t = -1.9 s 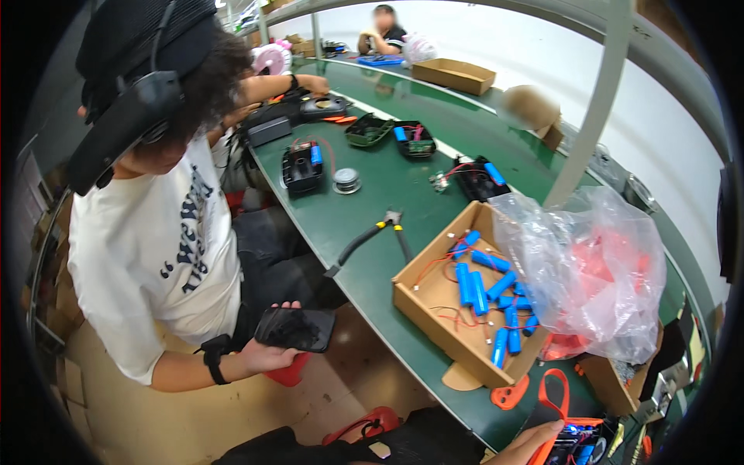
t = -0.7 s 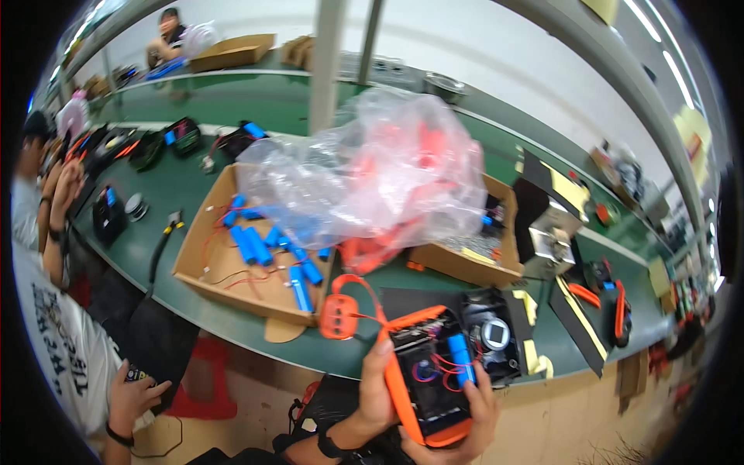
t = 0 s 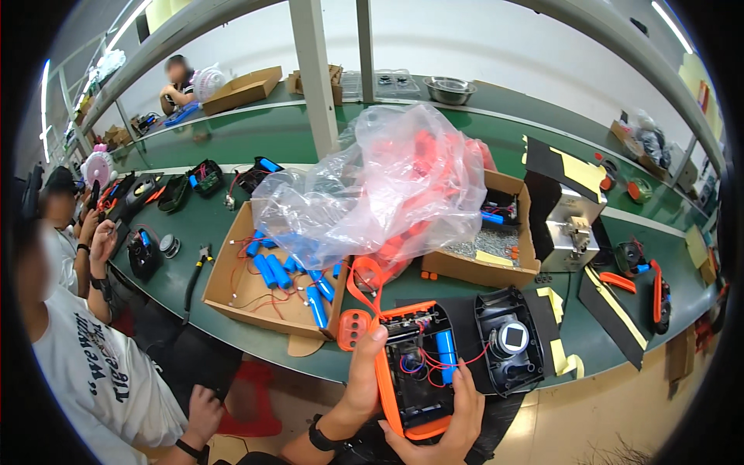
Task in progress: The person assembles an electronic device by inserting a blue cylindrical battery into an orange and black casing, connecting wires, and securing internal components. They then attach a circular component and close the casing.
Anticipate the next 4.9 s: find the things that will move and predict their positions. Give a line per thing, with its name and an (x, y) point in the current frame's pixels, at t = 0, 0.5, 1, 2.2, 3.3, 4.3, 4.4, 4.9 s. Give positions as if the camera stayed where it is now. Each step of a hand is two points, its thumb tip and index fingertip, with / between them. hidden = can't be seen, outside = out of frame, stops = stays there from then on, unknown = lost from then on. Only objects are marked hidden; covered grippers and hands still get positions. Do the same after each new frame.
left hand: (383, 326)/(417, 315) (371, 322)/(413, 309) (374, 322)/(419, 313) (394, 336)/(407, 320) (415, 344)/(409, 335) (410, 347)/(401, 340) (412, 347)/(403, 340) (423, 352)/(417, 341)
right hand: (385, 421)/(463, 370) (393, 419)/(462, 368) (392, 420)/(466, 367) (396, 422)/(478, 375) (393, 415)/(467, 371) (424, 348)/(443, 348) (423, 348)/(442, 352) (437, 345)/(447, 352)

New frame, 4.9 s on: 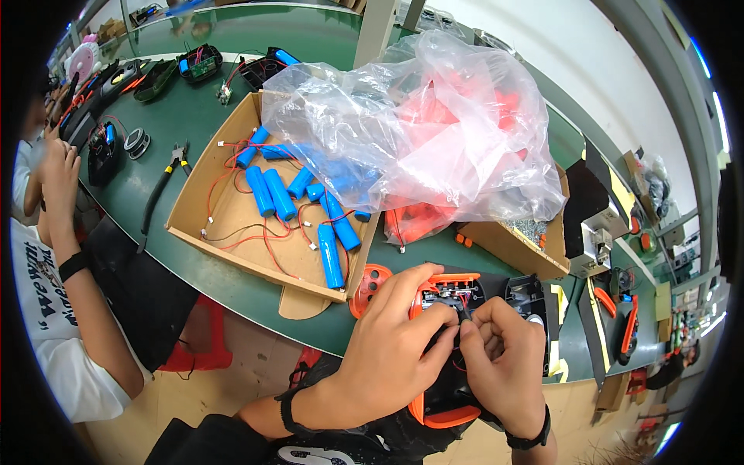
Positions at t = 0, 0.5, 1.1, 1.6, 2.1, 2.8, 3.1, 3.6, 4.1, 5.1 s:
left hand: (448, 333)/(446, 320) (439, 336)/(436, 324) (432, 330)/(440, 312) (436, 326)/(435, 264) (434, 320)/(444, 265) (445, 273)/(447, 257) (440, 287)/(446, 270) (440, 284)/(440, 265) (438, 283)/(437, 269) (433, 283)/(435, 265)
right hand: (463, 327)/(473, 337) (457, 324)/(465, 332) (464, 316)/(468, 316) (465, 313)/(477, 313) (463, 313)/(479, 316) (460, 310)/(473, 308) (461, 317)/(476, 317) (461, 319)/(473, 316) (474, 298)/(475, 261) (464, 309)/(464, 274)

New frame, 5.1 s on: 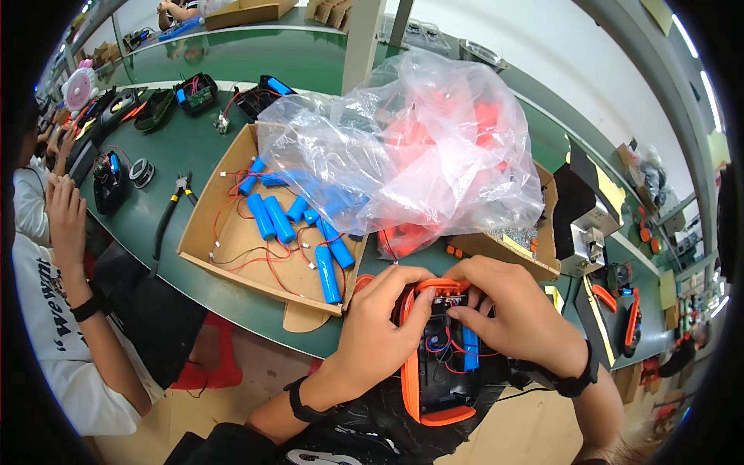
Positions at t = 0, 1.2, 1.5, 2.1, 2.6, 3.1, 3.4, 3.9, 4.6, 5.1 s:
orange and black casing half with blue battery: (443, 352) (444, 338) (445, 332) (440, 325) (439, 322) (442, 324) (449, 326) (452, 329) (447, 341) (460, 351)
orange oval end cap: (448, 416) hidden hidden hidden hidden hidden hidden hidden (471, 383) (470, 411)
left hand: (426, 294)/(427, 277) (425, 330)/(421, 285) (420, 325)/(421, 287) (422, 328)/(423, 288) (421, 327)/(420, 286) (416, 326)/(420, 293) (419, 327)/(424, 291) (418, 322)/(427, 286) (420, 325)/(420, 288) (408, 358)/(413, 347)
right hand: (456, 317)/(454, 284) (470, 308)/(456, 290) (472, 309)/(456, 289) (474, 304)/(460, 283) (465, 302)/(458, 282) (481, 301)/(464, 273) (486, 306)/(474, 286) (476, 302)/(469, 285) (478, 306)/(467, 278) (557, 351)/(573, 330)

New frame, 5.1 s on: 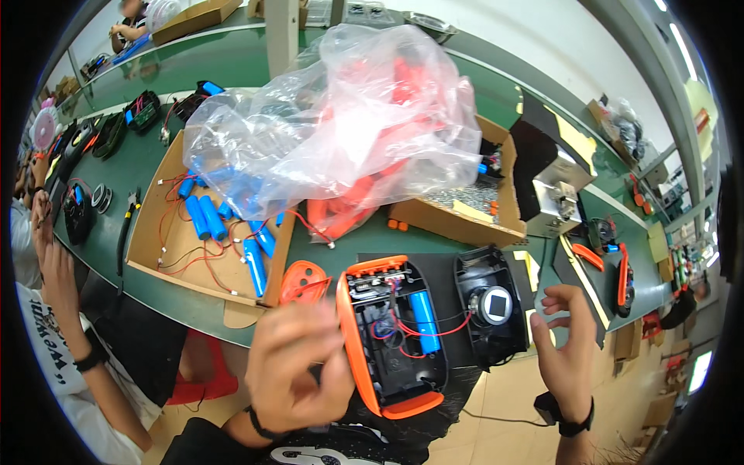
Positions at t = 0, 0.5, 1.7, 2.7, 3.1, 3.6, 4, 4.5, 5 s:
orange and black casing half with blue battery: (393, 337) (392, 337) (408, 338) (422, 326) (418, 333) (405, 333) (394, 329) (390, 325) (387, 325)
black casing half with round speaker: (492, 307) (473, 309) (516, 326) (483, 328) (480, 320) (449, 323) (439, 329) (435, 332) (432, 331)
orange oval end cap: (413, 406) (409, 404) (370, 406) (443, 395) (448, 397) hidden hidden hidden hidden
left hand: (336, 349)/(333, 336) (369, 383)/(330, 336) (359, 326)/(393, 302) (399, 308)/(405, 260) (408, 313)/(402, 249) (412, 330)/(397, 253) (403, 331)/(395, 256) (405, 333)/(394, 257) (400, 337)/(395, 256)
right hand: (533, 322)/(547, 296) (479, 326)/(490, 307) (560, 327)/(511, 296) (491, 379)/(502, 266) (478, 362)/(504, 263) (429, 375)/(475, 278) (418, 382)/(467, 292) (415, 387)/(462, 298) (409, 388)/(458, 299)

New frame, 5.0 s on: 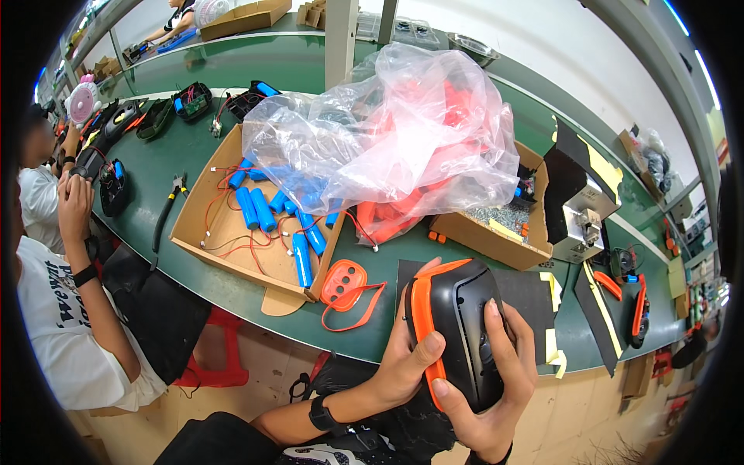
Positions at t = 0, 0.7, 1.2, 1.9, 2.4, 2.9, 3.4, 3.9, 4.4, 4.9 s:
orange and black casing half with blue battery: (424, 325) (423, 325) (422, 329) (424, 347) (448, 330) (456, 329) stops
black casing half with round speaker: (467, 332) (467, 332) (474, 338) (521, 327) (515, 328) stops
orange oval end cap: hidden hidden hidden hidden hidden hidden (432, 426) (467, 407) (429, 420) (464, 390)
left hand: (440, 334)/(436, 264) (470, 353)/(441, 260) (451, 336)/(433, 266) (392, 313)/(436, 279) (434, 289)/(445, 271) (374, 330)/(392, 307) (392, 374)/(406, 358) (413, 394)/(423, 365) (411, 416)/(417, 421) (402, 394)/(408, 367)
right hand: (436, 387)/(492, 307) (432, 386)/(489, 314) (446, 381)/(500, 308) (563, 326)/(542, 301) (411, 432)/(418, 424) (382, 390)/(388, 372) (408, 424)/(426, 419) (460, 408)/(472, 405) (424, 449)/(446, 408) (462, 397)/(479, 385)

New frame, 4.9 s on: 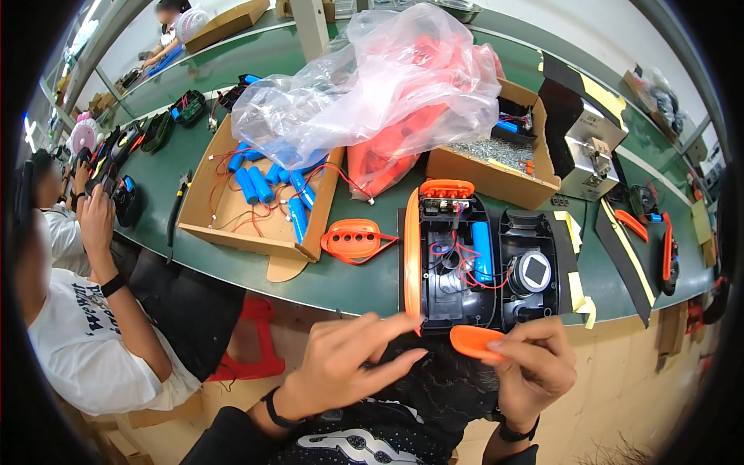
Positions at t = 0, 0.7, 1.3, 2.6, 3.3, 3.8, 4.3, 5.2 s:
orange and black casing half with blue battery: (451, 259) (443, 258) (467, 252) (470, 252) (464, 248) (454, 247) (438, 249) (433, 265)
orange oval end cap: (480, 343) (454, 333) (458, 330) (448, 334) (450, 334) (459, 335) (468, 325) (479, 325)
orange loop strap: (360, 245) (360, 245) (360, 245) (360, 245) (360, 245) (360, 245) (360, 245) (455, 180)
left hand: (414, 353)/(415, 320) (425, 343)/(438, 318) (431, 338)/(445, 324) (419, 338)/(431, 321) (417, 336)/(440, 328) (417, 334)/(453, 327) (433, 332)/(459, 316) (456, 337)/(464, 318)
right hand: (479, 352)/(495, 336) (466, 338)/(472, 317) (467, 337)/(485, 318) (460, 339)/(476, 321) (461, 343)/(470, 324) (472, 349)/(470, 330) (468, 303)/(462, 275) (489, 180)/(478, 164)

